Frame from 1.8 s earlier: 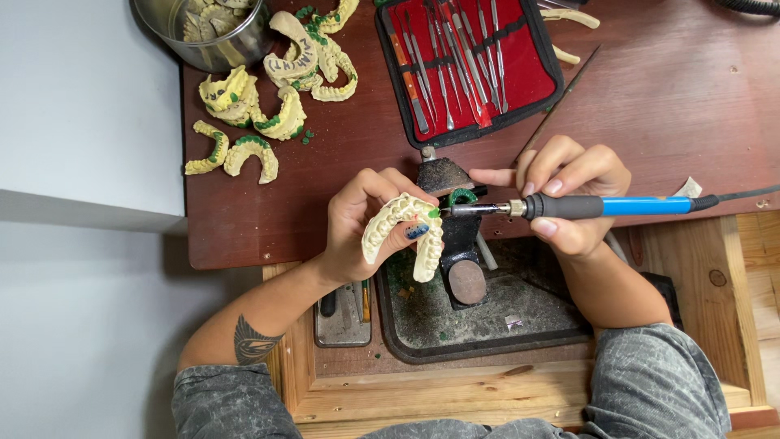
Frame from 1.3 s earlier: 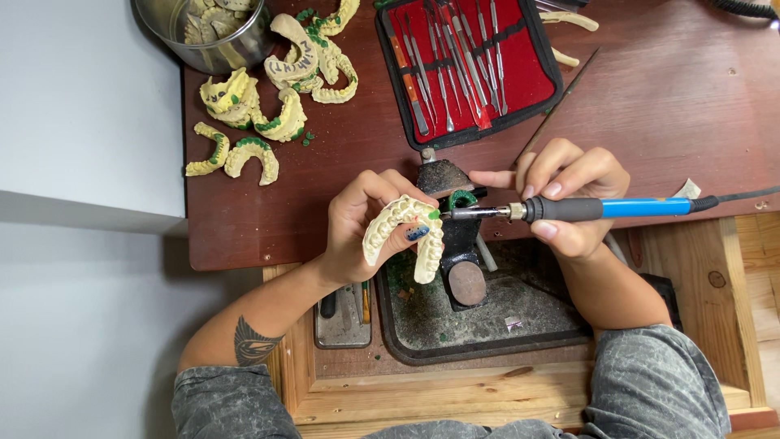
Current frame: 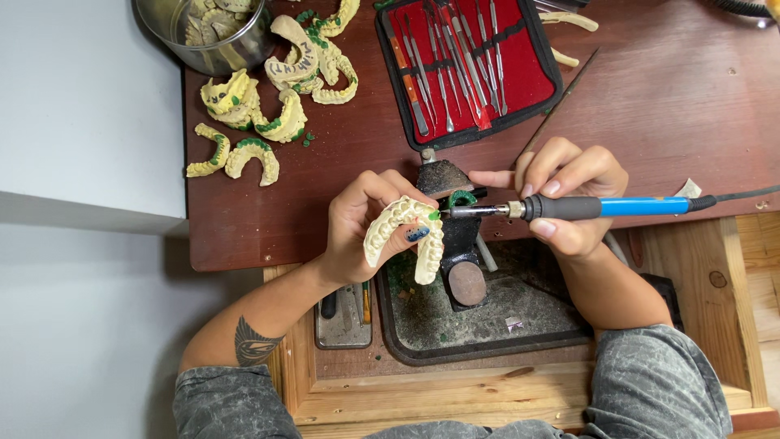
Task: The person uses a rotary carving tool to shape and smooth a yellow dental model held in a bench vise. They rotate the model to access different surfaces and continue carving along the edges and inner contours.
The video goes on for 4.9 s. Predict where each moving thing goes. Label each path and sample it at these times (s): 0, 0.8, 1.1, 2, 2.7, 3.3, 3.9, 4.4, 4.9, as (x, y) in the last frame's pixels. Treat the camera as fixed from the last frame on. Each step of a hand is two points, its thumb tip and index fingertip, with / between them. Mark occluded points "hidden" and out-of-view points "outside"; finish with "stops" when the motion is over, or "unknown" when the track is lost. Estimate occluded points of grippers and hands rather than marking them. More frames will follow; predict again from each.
blue and gray soldering iron: (585, 207) (585, 210) (585, 209) (585, 206) (585, 207) (587, 206) (587, 209) (606, 188) (609, 172)
left hand: (419, 225)/(405, 213) (418, 225)/(404, 214) (418, 226)/(404, 214) (418, 226)/(404, 214) (419, 228)/(405, 213) (418, 228)/(406, 213) (419, 225)/(405, 213) (423, 224)/(415, 212) (414, 224)/(407, 198)
right hand: (531, 231)/(555, 194) (531, 234)/(556, 196) (532, 230)/(557, 192) (533, 227)/(557, 190) (533, 228)/(557, 191) (537, 227)/(561, 190) (533, 232)/(559, 195) (561, 209)/(581, 173) (565, 183)/(575, 160)

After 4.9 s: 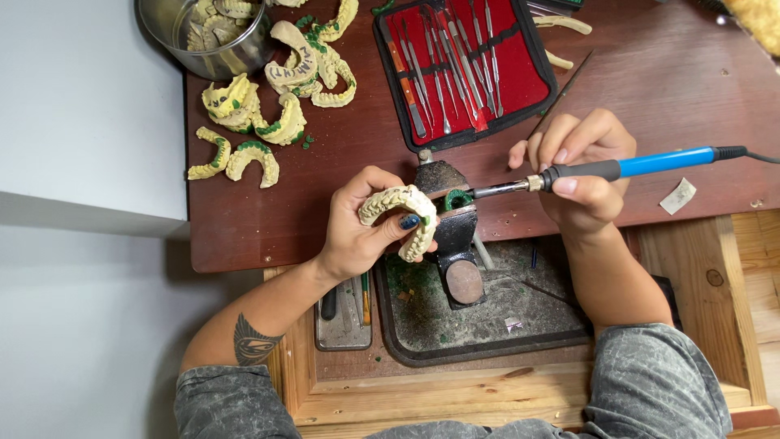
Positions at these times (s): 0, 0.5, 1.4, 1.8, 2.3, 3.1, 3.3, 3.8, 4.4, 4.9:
pale yellow dental arch model with a green wax spot: (406, 201) (394, 201) (392, 235) (423, 236) (409, 235) (408, 239) (408, 240) (412, 256) stops
blue and gray soldering iron: (601, 171) (603, 168) (603, 168) (603, 168) (606, 167) (607, 167) (603, 167) (599, 209) (590, 219) (590, 220)
left hand: (411, 223)/(404, 198) (338, 185)/(376, 196) (395, 297)/(394, 212) (418, 278)/(416, 208) (426, 269)/(416, 211) (434, 271)/(421, 226) (434, 269)/(421, 229) (431, 277)/(429, 247) stops
right hand: (558, 182)/(568, 160) (563, 180)/(570, 158) (560, 184)/(573, 162) (564, 183)/(574, 160) (566, 181)/(575, 160) (569, 182)/(578, 157) (564, 183)/(573, 159) (563, 237)/(566, 204) (549, 253)/(557, 214) (547, 253)/(555, 215)

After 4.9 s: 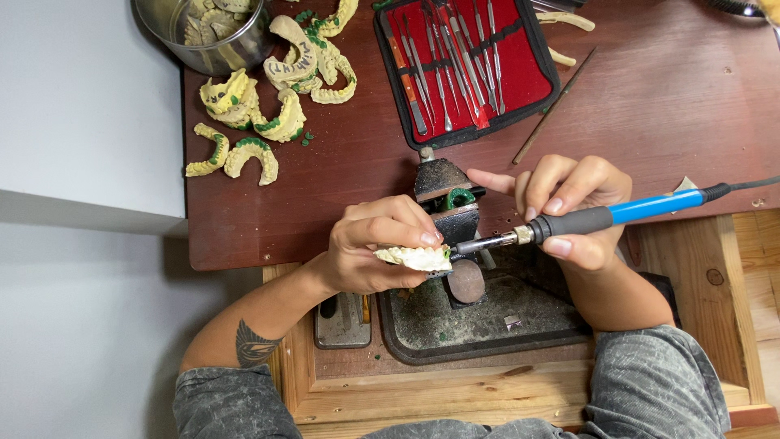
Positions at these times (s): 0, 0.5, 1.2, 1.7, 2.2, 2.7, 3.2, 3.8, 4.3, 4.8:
pale yellow dental arch model with a green wax spot: (416, 259) (416, 260) (416, 260) (416, 260) (416, 260) (414, 259) (423, 216) (416, 220) (414, 230) (431, 241)
blue and gray soldering iron: (594, 219) (593, 217) (593, 215) (593, 217) (594, 217) (603, 207) (615, 157) (605, 158) (606, 157) (615, 159)
left hand: (437, 278)/(434, 247) (434, 278)/(435, 248) (434, 278)/(435, 248) (432, 279)/(435, 250) (433, 279)/(433, 250) (433, 279)/(433, 250) (418, 243)/(406, 186) (429, 265)/(404, 186) (418, 260)/(411, 199) (440, 271)/(429, 214)
right hand: (550, 252)/(559, 214) (552, 247)/(559, 212) (553, 246)/(560, 211) (552, 248)/(559, 213) (554, 248)/(562, 213) (563, 239)/(572, 201) (575, 174)/(579, 145) (560, 171)/(568, 149) (562, 170)/(569, 148) (575, 173)/(577, 149)

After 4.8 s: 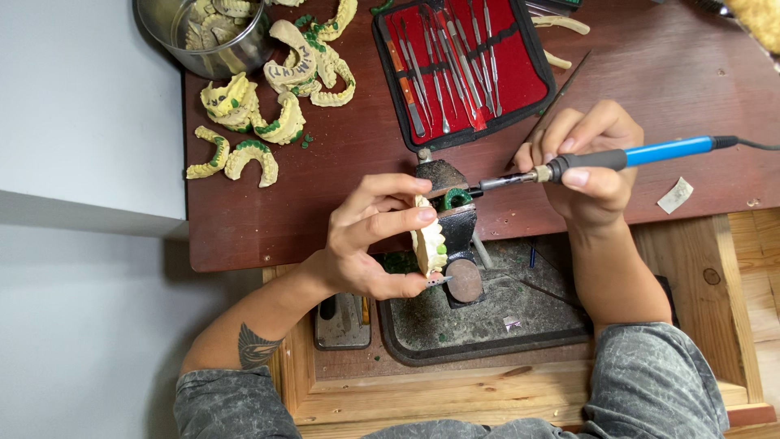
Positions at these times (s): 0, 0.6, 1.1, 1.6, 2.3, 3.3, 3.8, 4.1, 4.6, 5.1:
blue and gray soldering iron: (608, 160) (589, 226) (589, 230) (586, 229) stops
left hand: (437, 271)/(426, 214) (428, 289)/(421, 210) (434, 285)/(420, 209) (433, 288)/(421, 207) (432, 287)/(420, 208) (429, 291)/(419, 207) stops
right hand: (569, 173)/(571, 150) (550, 250)/(563, 219) (549, 253)/(562, 223) (545, 251)/(560, 224) (545, 251)/(560, 224) (546, 249)/(561, 219) stops

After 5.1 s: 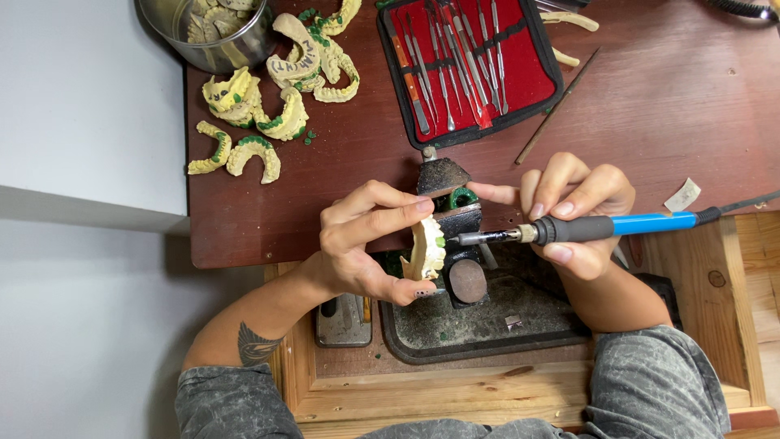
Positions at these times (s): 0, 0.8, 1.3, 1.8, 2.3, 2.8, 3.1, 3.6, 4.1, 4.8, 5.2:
pale yellow dental arch model with a green wax spot: (427, 246) (424, 248) (425, 253) (424, 254) (421, 254) (416, 251) (412, 246) stops
blue and gray soldering iron: (595, 227) (626, 164) (612, 160) (610, 161) (611, 160) (611, 158) (624, 159) (599, 227) (592, 227) stops
left hand: (432, 294)/(423, 208) (427, 272)/(423, 217) (410, 287)/(422, 230) (417, 285)/(426, 225) (414, 281)/(426, 224) (398, 277)/(425, 224) (391, 266)/(416, 219) (396, 268)/(424, 218) stops
right hand: (554, 248)/(569, 218) (581, 177)/(593, 150) (567, 173)/(573, 151) (563, 173)/(573, 151) (564, 172)/(574, 149) (565, 171)/(573, 149) (584, 170)/(590, 146) (557, 251)/(568, 221) (550, 253)/(563, 219) stops

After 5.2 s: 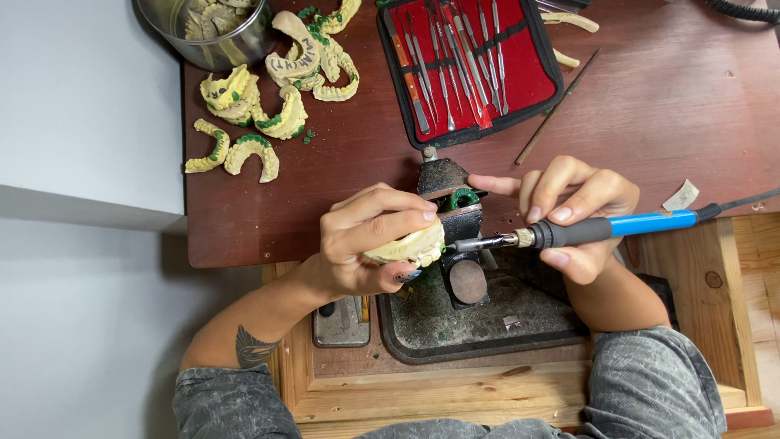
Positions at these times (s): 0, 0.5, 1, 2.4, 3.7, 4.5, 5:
pale yellow dental arch model with a green wax spot: (411, 246) (411, 246) (411, 247) (410, 246) (428, 253) (425, 232) (420, 234)
blue and gray soldering iron: (592, 228) (592, 229) (591, 230) (595, 229) (615, 146) (610, 154) (610, 156)
left hand: (402, 272)/(429, 219) (404, 272)/(427, 219) (405, 274)/(429, 221) (401, 271)/(427, 221) (420, 293)/(418, 218) (431, 276)/(413, 184) (428, 272)/(409, 206)
right hand: (550, 254)/(560, 224) (550, 252)/(562, 222) (550, 254)/(560, 224) (555, 252)/(567, 223) (568, 160)/(582, 128) (563, 173)/(570, 149) (563, 173)/(573, 149)

